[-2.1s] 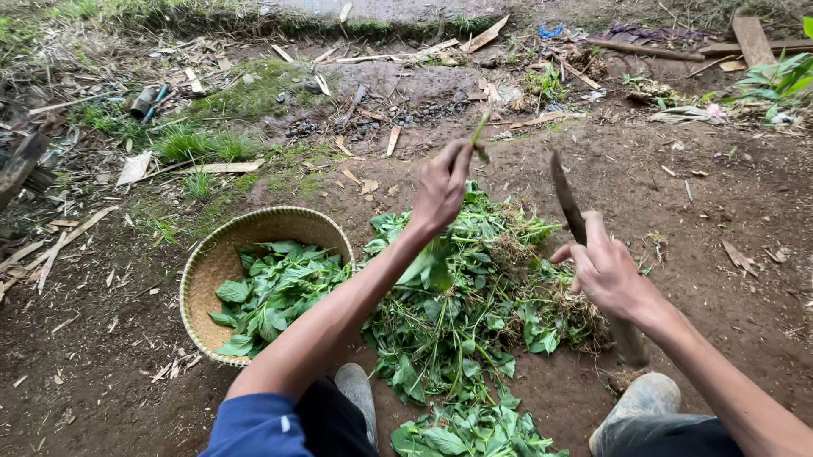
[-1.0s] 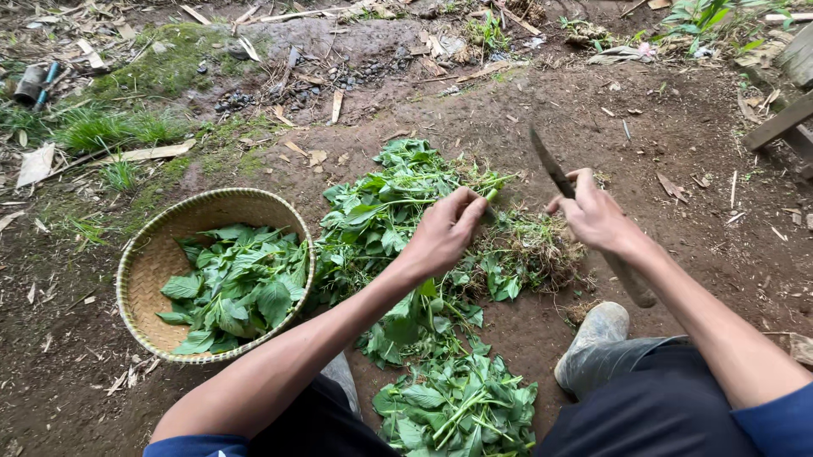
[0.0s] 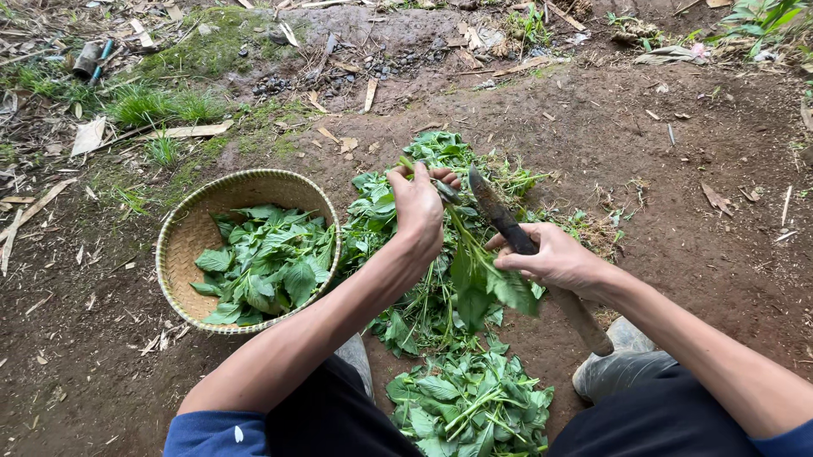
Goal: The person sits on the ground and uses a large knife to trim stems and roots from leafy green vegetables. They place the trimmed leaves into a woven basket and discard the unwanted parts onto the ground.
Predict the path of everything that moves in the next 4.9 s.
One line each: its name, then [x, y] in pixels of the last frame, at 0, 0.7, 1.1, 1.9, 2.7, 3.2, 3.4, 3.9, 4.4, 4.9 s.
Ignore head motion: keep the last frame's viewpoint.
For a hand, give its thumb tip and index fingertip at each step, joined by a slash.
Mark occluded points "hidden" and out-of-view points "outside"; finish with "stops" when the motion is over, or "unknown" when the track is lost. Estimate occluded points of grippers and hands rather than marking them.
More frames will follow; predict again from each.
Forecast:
large knife with wooden handle: [533, 260] [572, 238] [617, 201] [554, 232] [589, 219] [572, 242] [565, 252] [552, 253] [574, 265] [601, 285]
leafy green stalk: [476, 254] [534, 247] [513, 208] [532, 219] [540, 232] [519, 241] [515, 246] [500, 255] [287, 245] hidden
left hand: [419, 165]/[419, 165] [495, 235]/[501, 232] [491, 212]/[488, 225] [521, 223]/[525, 230] [504, 293]/[498, 299] [492, 342]/[471, 341] [502, 259]/[484, 211] [508, 252]/[515, 250] [294, 243]/[297, 248] [375, 264]/[362, 261]
right hand: [496, 269]/[493, 251] [547, 228]/[536, 226] [610, 170]/[587, 171] [543, 232]/[529, 211] [571, 225]/[564, 196] [557, 240]/[538, 221] [549, 244]/[522, 227] [536, 245]/[503, 223] [538, 242]/[523, 233] [569, 281]/[564, 287]

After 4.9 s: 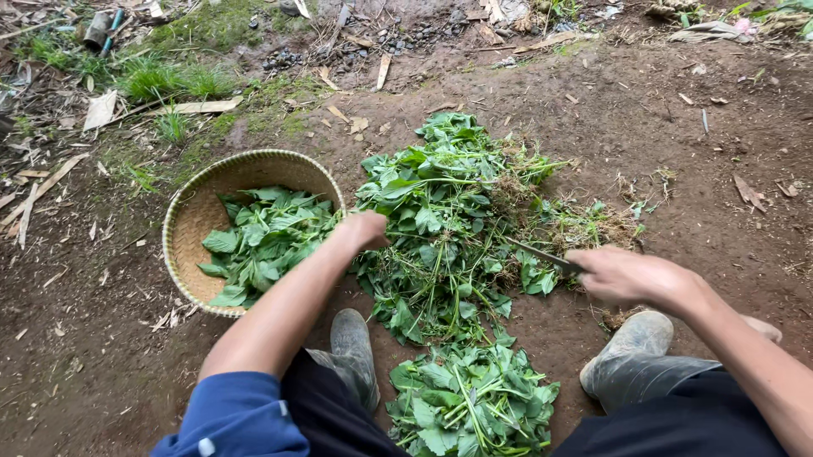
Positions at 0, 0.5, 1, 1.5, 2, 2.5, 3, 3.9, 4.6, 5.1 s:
large knife with wooden handle: [622, 282] [641, 295] [628, 285] [605, 238] [603, 258] [611, 214] [555, 213] stops
leafy green stalk: hidden hidden [441, 212] [438, 124] [415, 215] [456, 229] [458, 246] [450, 259] [460, 263] [465, 260]
left hand: [384, 248]/[370, 244] [432, 195]/[460, 172] [450, 216]/[438, 213] [447, 150]/[435, 146] [416, 182]/[419, 176] [468, 179]/[477, 179] [483, 188]/[495, 182] [494, 210]/[502, 212] [499, 207]/[509, 206] [504, 208]/[514, 209]
right hand: [587, 276]/[581, 282] [606, 292]/[586, 268] [591, 286]/[581, 278] [581, 238]/[579, 235] [570, 251]/[562, 235] [593, 207]/[574, 183] [531, 210]/[524, 170] [535, 209]/[519, 168] [538, 212]/[521, 170] [536, 216]/[528, 199]

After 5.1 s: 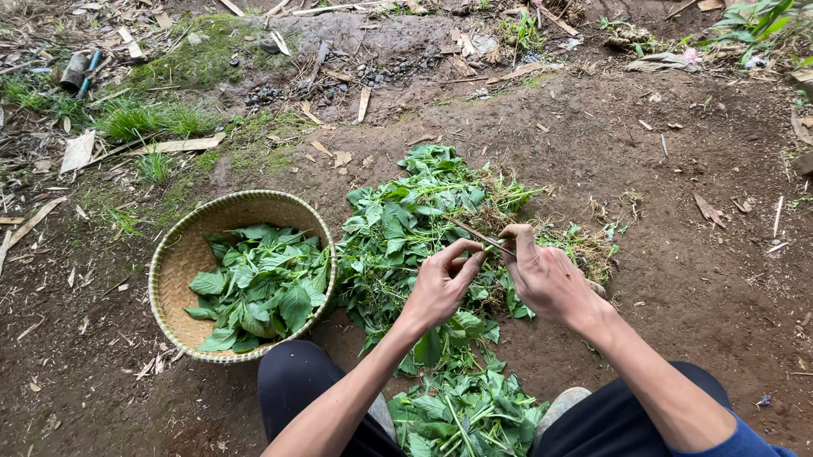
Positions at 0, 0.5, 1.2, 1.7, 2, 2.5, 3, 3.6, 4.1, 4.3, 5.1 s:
large knife with wooden handle: [523, 256] [526, 261] [592, 254] [620, 251] [610, 246] [506, 266] [495, 252] [522, 233] [511, 243] [518, 236] [530, 236]
leafy green stalk: [447, 305] [457, 309] [457, 306] [452, 301] [442, 302] [449, 275] [458, 269] [467, 267] [467, 267] [468, 259] [484, 262]
left hand: [481, 255]/[490, 255] [488, 262]/[493, 260] [473, 263]/[479, 265] [458, 247]/[470, 255] [441, 236]/[454, 240] [404, 226]/[409, 224] [450, 239]/[423, 232] [462, 245]/[443, 237] [461, 243]/[430, 247] [455, 243]/[385, 239] [463, 247]/[467, 247]
right hand: [511, 258]/[502, 243] [513, 259]/[505, 248] [557, 232]/[566, 206] [595, 246]/[608, 241] [584, 236]/[591, 239] [468, 278]/[468, 265] [470, 274]/[471, 266] [488, 245]/[490, 231] [477, 260]/[474, 246] [480, 254]/[479, 240] [506, 221]/[500, 219]

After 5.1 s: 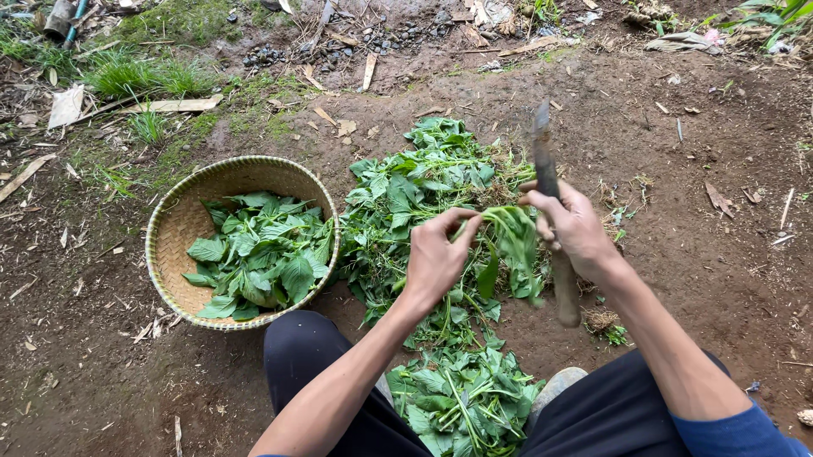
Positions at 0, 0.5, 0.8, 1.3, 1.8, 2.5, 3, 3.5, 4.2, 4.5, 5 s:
large knife with wooden handle: [551, 213] [552, 229] [524, 236] [527, 246] [543, 218] [330, 234] [499, 235] [626, 291] [630, 309] [633, 314] [617, 297]
leafy green stalk: [502, 239] [490, 211] [514, 218] [515, 233] [511, 244] [287, 246] hidden hidden hidden hidden hidden
left hand: [481, 221]/[484, 222] [466, 230]/[473, 234] [486, 235]/[493, 234] [496, 238]/[500, 235] [495, 329]/[492, 331] [484, 427]/[491, 428] [490, 441]/[480, 382] [513, 452]/[486, 391] [488, 280]/[484, 282] [454, 222]/[454, 209] [451, 214]/[436, 207]
right hand: [528, 196]/[519, 194] [539, 222]/[522, 210] [521, 237]/[496, 205] [523, 251]/[500, 220] [521, 208]/[519, 206] [286, 231]/[294, 197] [458, 232]/[453, 218] [582, 277]/[577, 276] [589, 300]/[587, 296] [581, 301]/[585, 310] [576, 286]/[581, 299]

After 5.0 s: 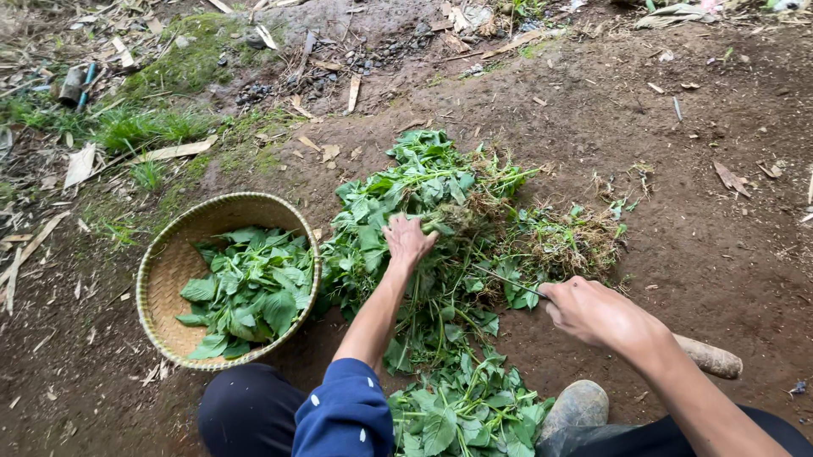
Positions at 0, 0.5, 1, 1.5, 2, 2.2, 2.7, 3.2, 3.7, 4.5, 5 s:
large knife with wooden handle: [597, 314] [530, 246] [481, 206] [483, 199] [520, 187] [505, 196] [501, 199] [526, 198] [510, 207] [482, 209] [480, 205]
leafy green stalk: [426, 226] [417, 210] [440, 230] [435, 218] [463, 216] [444, 217] [434, 241] [415, 229] [414, 225] [417, 241] [415, 254]
left hand: [435, 233]/[421, 227] [408, 195]/[405, 196] [432, 203]/[435, 208] [404, 203]/[410, 199] [387, 216]/[388, 224] [398, 215]/[396, 189] [441, 198]/[443, 182] [421, 186]/[426, 179] [420, 185]/[425, 181] [432, 195]/[437, 189] [442, 210]/[449, 197]
right hand: [551, 304]/[560, 318] [515, 254]/[516, 266] [436, 207]/[446, 193] [448, 195]/[456, 195] [483, 163]/[493, 178] [468, 178]/[476, 179] [471, 161]/[465, 186] [494, 165]/[495, 186] [483, 186]/[475, 191] [475, 209]/[463, 175] [482, 212]/[460, 187]

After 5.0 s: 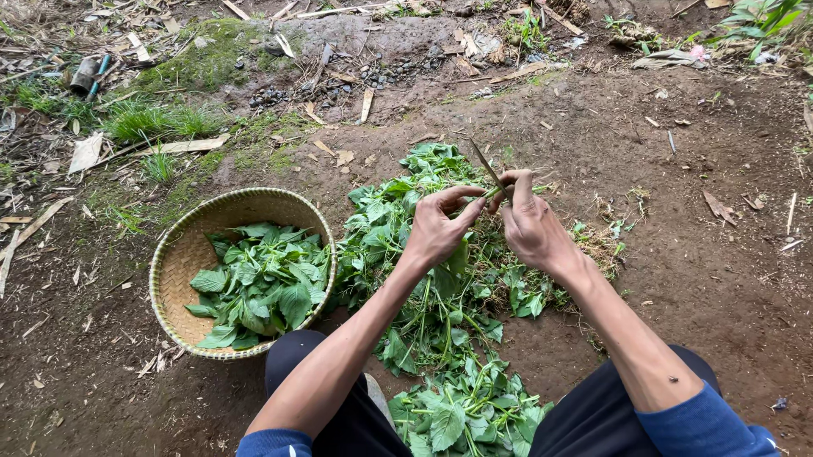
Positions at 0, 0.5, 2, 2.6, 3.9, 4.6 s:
large knife with wooden handle: [512, 203] [581, 219] [546, 217] [544, 221] [560, 208] [582, 197]
leafy green stalk: [451, 244] [446, 253] [500, 231] [518, 245] [509, 204] [492, 195]
left hand: [480, 204]/[486, 193] [464, 195]/[469, 189] [466, 201]/[436, 207] [483, 238]/[495, 208] [485, 200]/[488, 208] [476, 193]/[476, 208]
right hand: [512, 209]/[495, 185] [553, 205]/[559, 202] [508, 206]/[505, 211] [517, 204]/[512, 208] [526, 195]/[526, 194] [543, 179]/[541, 181]

